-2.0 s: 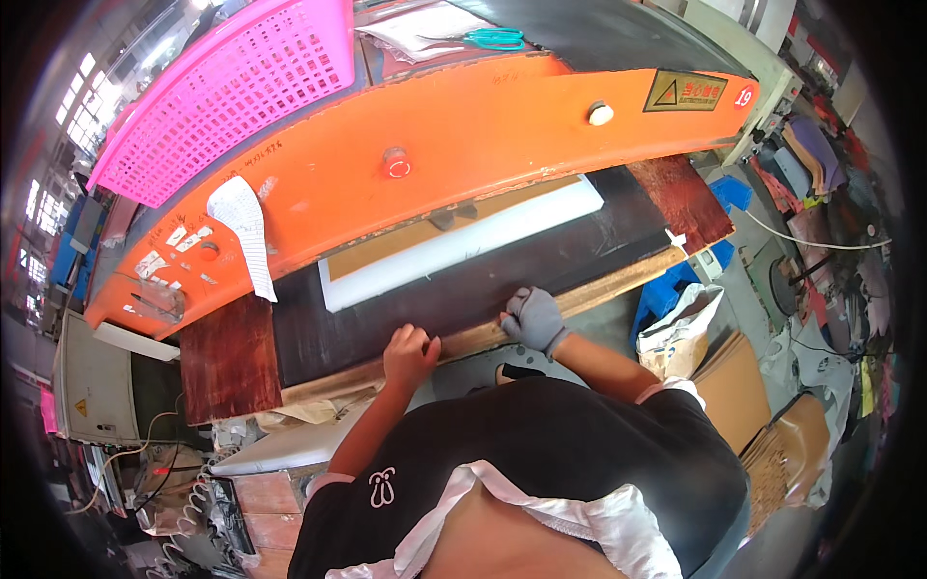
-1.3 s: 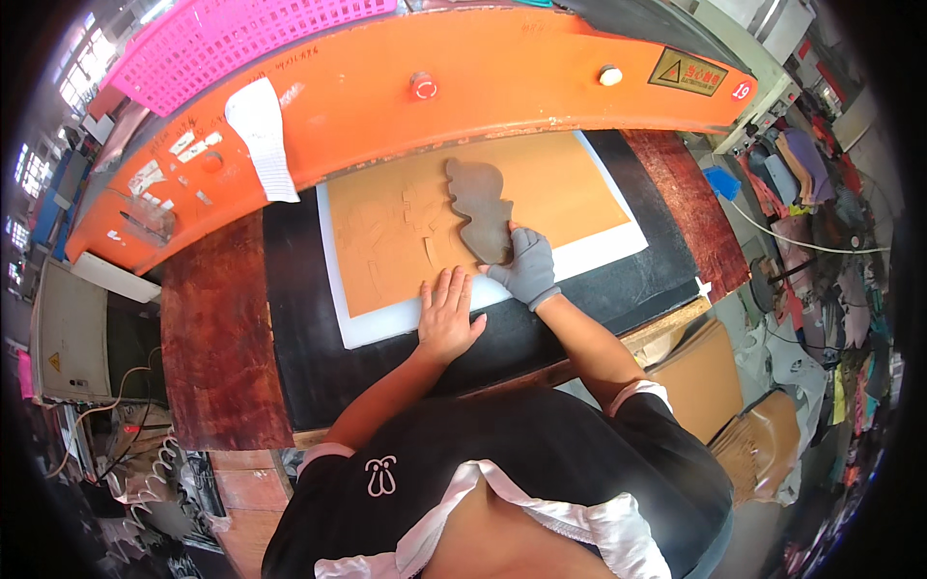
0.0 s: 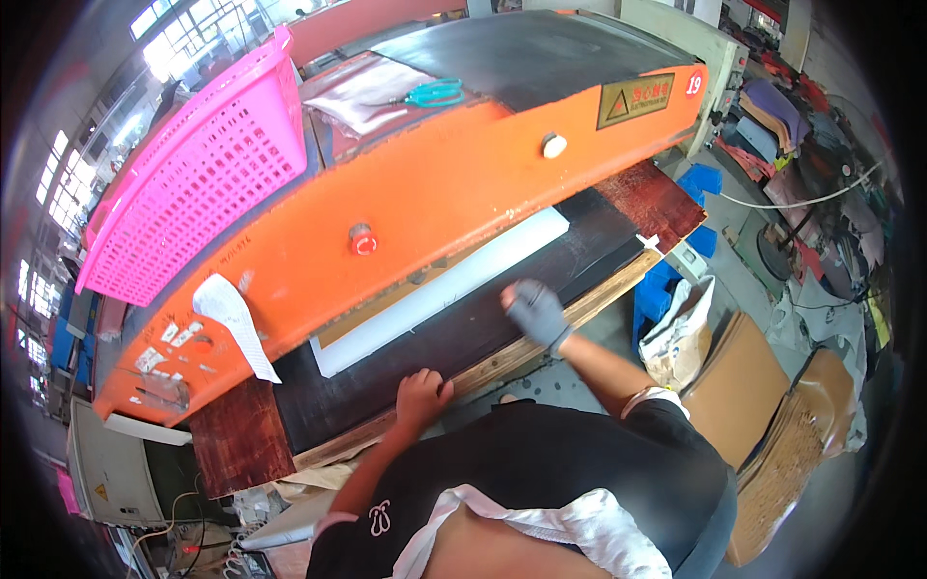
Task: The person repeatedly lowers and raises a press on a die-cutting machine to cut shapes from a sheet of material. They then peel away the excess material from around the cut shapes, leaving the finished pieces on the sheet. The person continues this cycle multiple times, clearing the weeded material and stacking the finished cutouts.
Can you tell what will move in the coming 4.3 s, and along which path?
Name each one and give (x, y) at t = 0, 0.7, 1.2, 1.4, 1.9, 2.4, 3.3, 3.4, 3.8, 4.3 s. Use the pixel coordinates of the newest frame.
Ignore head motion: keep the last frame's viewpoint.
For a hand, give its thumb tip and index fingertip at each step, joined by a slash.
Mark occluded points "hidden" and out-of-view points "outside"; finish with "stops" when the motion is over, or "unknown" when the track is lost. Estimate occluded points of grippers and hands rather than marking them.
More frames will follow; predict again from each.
grey shaped cutting die: (427, 272) hidden hidden hidden (452, 319) (476, 338) (522, 307) (522, 308) (526, 310) (506, 290)
wooden sliding table with black mat: (456, 318) (435, 303) (438, 292) (444, 304) (467, 368) (480, 368) stops
left hand: (449, 382)/(435, 385) (408, 324)/(397, 331) (411, 330)/(401, 337) (437, 367)/(421, 368) (511, 476)/(495, 478) (494, 448)/(475, 417) (484, 445)/(467, 414) (483, 445)/(467, 414) (483, 442)/(468, 412) (469, 424)/(454, 397)
right hand: (505, 302)/(509, 300) (487, 285)/(491, 275) (486, 288)/(494, 285) (510, 318)/(518, 316) (479, 370)/(492, 324) (492, 390)/(509, 346) (536, 359)/(550, 319) (535, 361)/(549, 319) (600, 349)/(610, 331) (520, 337)/(538, 294)

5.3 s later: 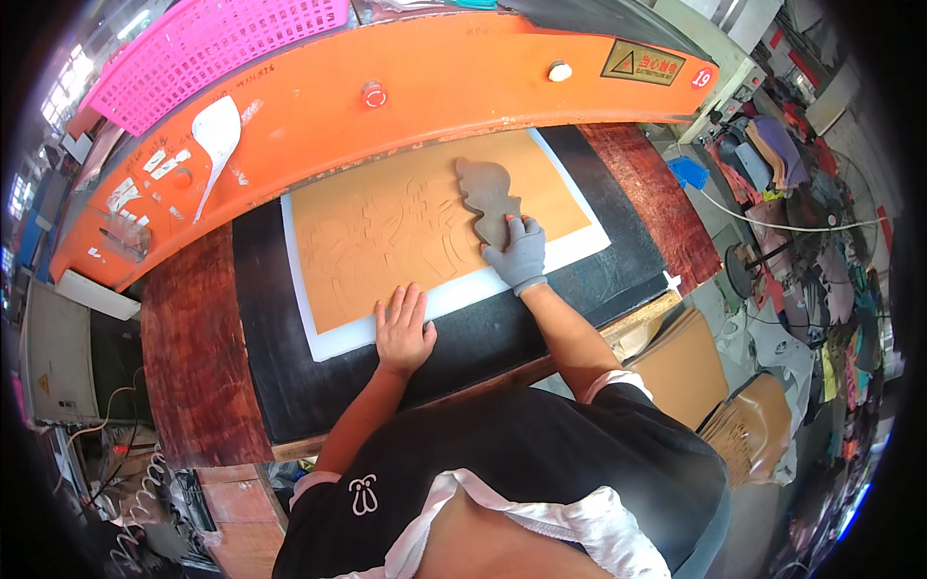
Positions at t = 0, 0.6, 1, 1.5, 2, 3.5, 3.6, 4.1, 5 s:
grey shaped cutting die: (488, 198) (501, 210) (501, 210) (501, 210) (501, 210) (501, 210) (501, 210) (505, 232) (532, 221)
wooden sliding table with black mat: (439, 271) (439, 271) (436, 259) (424, 225) (422, 201) (444, 276) (444, 275) (452, 292) (452, 292)
left hand: (426, 324)/(422, 296) (426, 332)/(420, 302) (422, 312)/(416, 283) (434, 267)/(429, 262) (399, 202)/(392, 204) (482, 385)/(469, 387) (484, 389)/(472, 392) (473, 329)/(453, 296) (511, 341)/(499, 303)
right hand: (485, 248)/(509, 217) (543, 297)/(559, 277) (547, 323)/(553, 323) (500, 218)/(504, 220) (548, 92)/(540, 98) (544, 301)/(558, 277) (541, 292)/(558, 265) (508, 287)/(530, 245) (553, 263)/(550, 240)

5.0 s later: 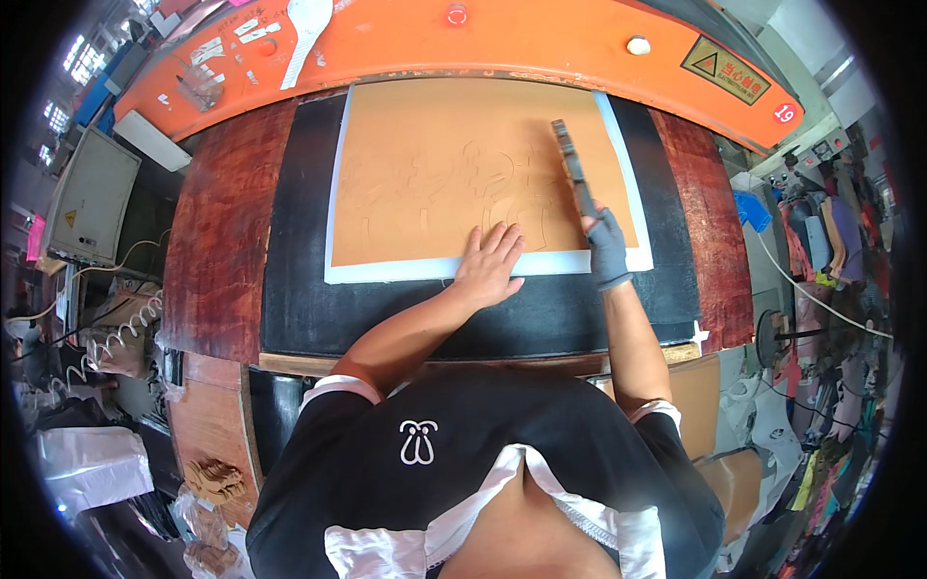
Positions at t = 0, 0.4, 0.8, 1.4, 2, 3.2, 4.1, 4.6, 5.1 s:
grey shaped cutting die: (574, 171) (599, 189) (601, 191) (597, 187) (611, 442) stops
wooden sliding table with black mat: (475, 217) (475, 217) (475, 217) (475, 217) (475, 217) (511, 265) (506, 247) (504, 318) (490, 368)
left hand: (519, 281)/(520, 240) (514, 281)/(516, 240) (545, 285)/(558, 246) (546, 292)/(559, 248) (541, 283)/(559, 258) (511, 326)/(496, 327) (504, 314)/(494, 309) (520, 442)/(510, 434) (516, 510)/(508, 507)
right hand: (583, 219)/(589, 200) (582, 241)/(612, 213) (580, 243)/(614, 213) (576, 241)/(608, 213) (643, 292)/(643, 289) (693, 267)/(677, 265) (576, 316)/(583, 309) (584, 426)/(592, 423) (606, 424)/(635, 406)

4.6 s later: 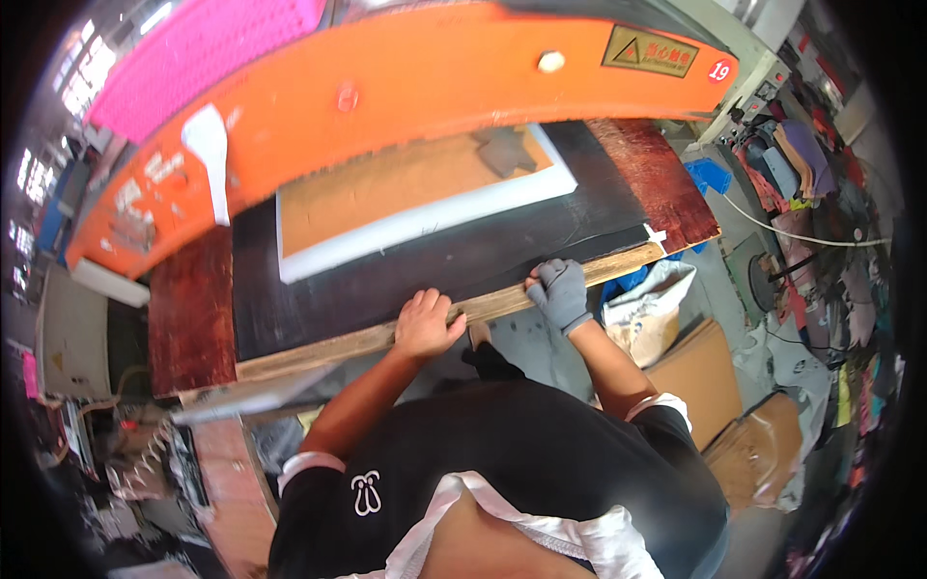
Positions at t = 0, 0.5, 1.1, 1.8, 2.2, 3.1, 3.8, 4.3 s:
wooden sliding table with black mat: (432, 239) (430, 291) (440, 302) stops
left hand: (460, 318)/(444, 310) (492, 425)/(480, 423) outside unknown
right hand: (530, 282)/(537, 274) (550, 262)/(573, 231) (684, 576)/outside outside (565, 502)/(561, 494) (558, 529)/(521, 508) unknown

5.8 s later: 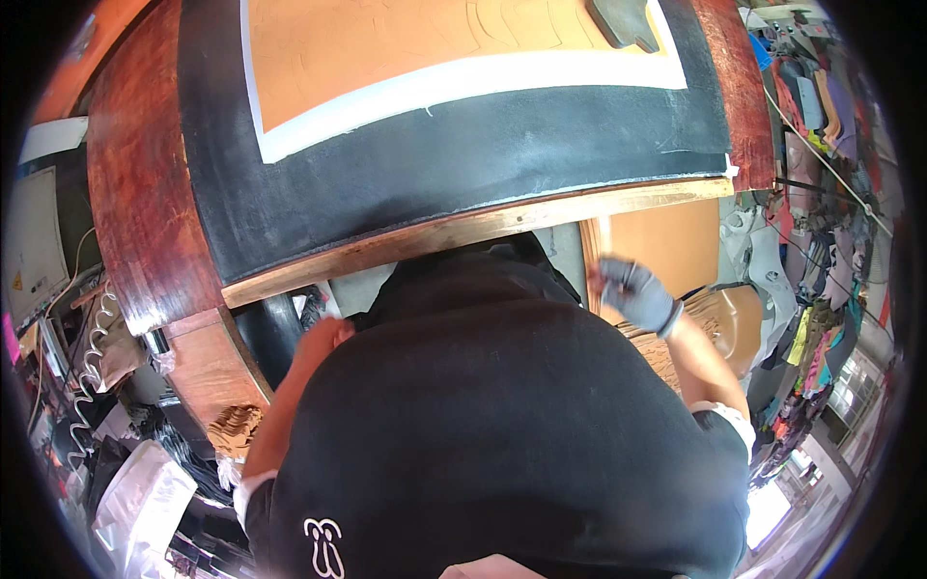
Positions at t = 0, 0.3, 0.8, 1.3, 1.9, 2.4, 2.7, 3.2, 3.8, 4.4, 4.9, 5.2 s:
grey shaped cutting die: (623, 20) (623, 20) (623, 20) (623, 20) (623, 20) (623, 20) outside outside (705, 40) stops
tan sheet of material: (435, 32) (435, 32) (435, 32) (435, 32) (435, 32) (435, 32) (435, 32) (435, 32) outside outside outside outside
tan cutout pieces: hidden hidden hidden hidden hidden hidden hidden hidden hidden hidden (321, 109) (309, 75)
left hand: (354, 332)/(353, 316) (419, 273)/(415, 263) (403, 275)/(401, 265) (437, 272)/(431, 260) (371, 308)/(369, 285) (475, 129)/(480, 97) (561, 78)/(564, 40) (560, 91)/(559, 44) (388, 106)/(359, 69) (322, 182)/(316, 179) (308, 122)/(329, 113) (316, 119)/(339, 101)
right hand: (593, 292)/(583, 275) (512, 271)/(497, 250) (518, 219)/(518, 206) (487, 269)/(484, 252) (581, 257)/(580, 240) (642, 75)/(653, 56) (585, 45)/(624, 15) (688, 42)/(688, 31) (569, 46)/(580, 11) (598, 79)/(606, 55) (319, 135)/(333, 102) (320, 97)/(335, 101)

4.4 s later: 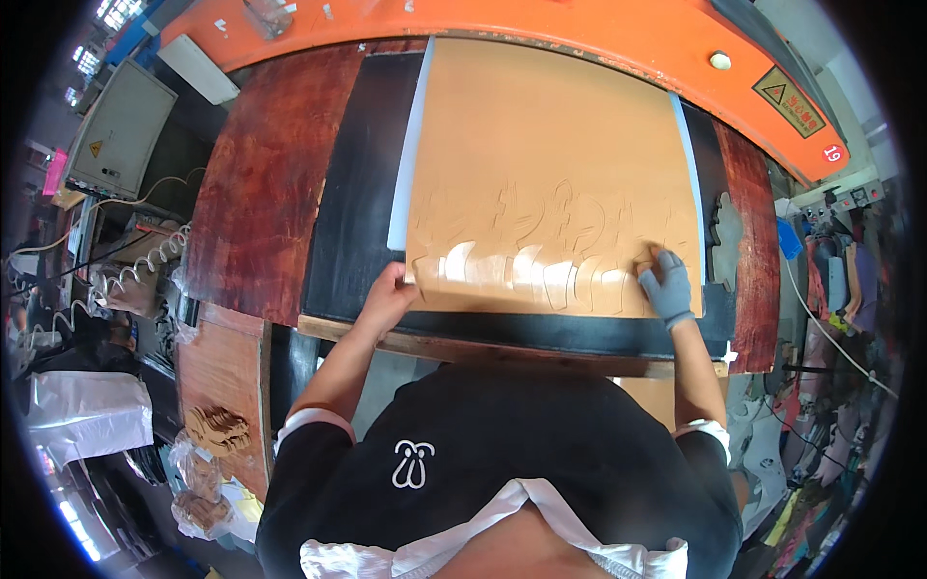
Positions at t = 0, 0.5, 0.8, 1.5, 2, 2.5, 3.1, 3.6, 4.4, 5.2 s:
tan cutout pieces: hidden (442, 229) (443, 199) (470, 208) (480, 203) (476, 209) (610, 162) (616, 179) (527, 223) (532, 209)
left hand: (418, 281)/(414, 276) (429, 233)/(444, 234) (437, 235)/(456, 230) (434, 202)/(425, 173) (457, 220)/(450, 205) (478, 234)/(463, 226) (419, 241)/(416, 228) (515, 281)/(522, 271) (492, 261)/(492, 271) (515, 258)/(521, 228)
right hand: (636, 270)/(647, 251) (435, 247)/(450, 228) (446, 220)/(451, 227) (473, 221)/(471, 233) (500, 219)/(491, 228) (495, 227)/(490, 243) (636, 191)/(618, 187) (633, 196)/(614, 190) (546, 249)/(547, 252) (540, 237)/(538, 236)

